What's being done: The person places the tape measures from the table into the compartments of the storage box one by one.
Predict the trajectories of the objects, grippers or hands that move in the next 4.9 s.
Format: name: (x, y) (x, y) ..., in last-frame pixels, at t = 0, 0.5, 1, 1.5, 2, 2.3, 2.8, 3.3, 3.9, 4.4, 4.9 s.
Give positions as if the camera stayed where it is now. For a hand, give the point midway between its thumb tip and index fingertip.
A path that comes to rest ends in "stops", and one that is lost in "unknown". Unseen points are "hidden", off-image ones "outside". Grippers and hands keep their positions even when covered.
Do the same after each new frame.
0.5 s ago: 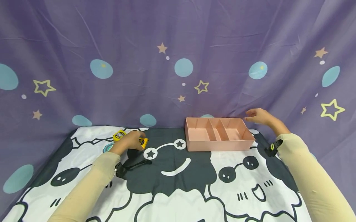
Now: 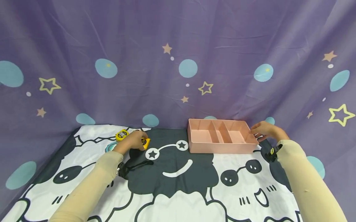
pink divided storage box: (222, 137) (222, 136) (220, 136) (203, 136) (190, 140) stops
right hand: (246, 131) (247, 138) (246, 135) (230, 134) (220, 140) (219, 142) (217, 139) (218, 137) stops

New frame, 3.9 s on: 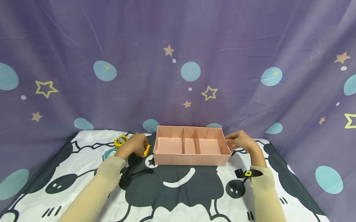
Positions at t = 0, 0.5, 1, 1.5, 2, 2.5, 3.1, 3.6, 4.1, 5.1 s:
orange-yellow tape measure: (145, 150) (145, 150) (143, 150) (143, 149) (143, 145) (140, 140) (147, 132) (158, 128) (166, 122) (171, 131)
left hand: (141, 152) (141, 152) (141, 151) (142, 151) (140, 147) (136, 142) (143, 134) (153, 130) (162, 125) (169, 133)

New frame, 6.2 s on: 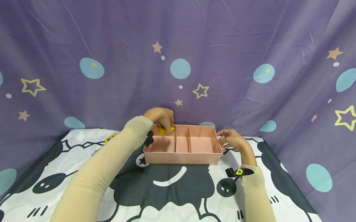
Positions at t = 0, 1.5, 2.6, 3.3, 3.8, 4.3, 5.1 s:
orange-yellow tape measure: (166, 129) (164, 134) (164, 138) (164, 141) (164, 144) stops
left hand: (165, 133) (162, 137) (165, 138) (166, 136) (164, 139) (163, 142) (161, 141)

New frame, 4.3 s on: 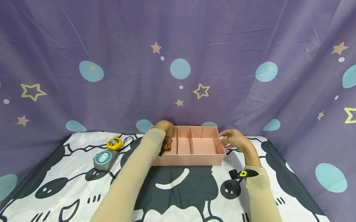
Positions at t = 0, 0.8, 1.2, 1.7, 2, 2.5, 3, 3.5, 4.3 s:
left hand: (164, 142) (162, 142) (164, 143) (164, 145) (164, 145) (162, 132) (146, 123) (132, 114) (115, 122)

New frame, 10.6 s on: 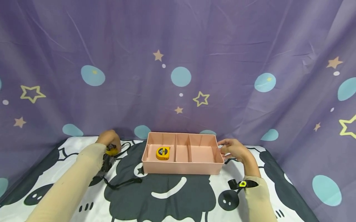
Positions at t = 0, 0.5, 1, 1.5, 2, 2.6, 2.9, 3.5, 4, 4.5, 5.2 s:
yellow tape measure with black strap: (112, 150) (111, 150) (112, 150) (112, 150) (112, 149) (117, 143) (120, 138) (127, 129) (134, 122) (143, 120) (153, 118)
left hand: (111, 149) (111, 148) (111, 147) (112, 146) (113, 145) (119, 142) (123, 138) (131, 125) (138, 119) (146, 116) (156, 114)

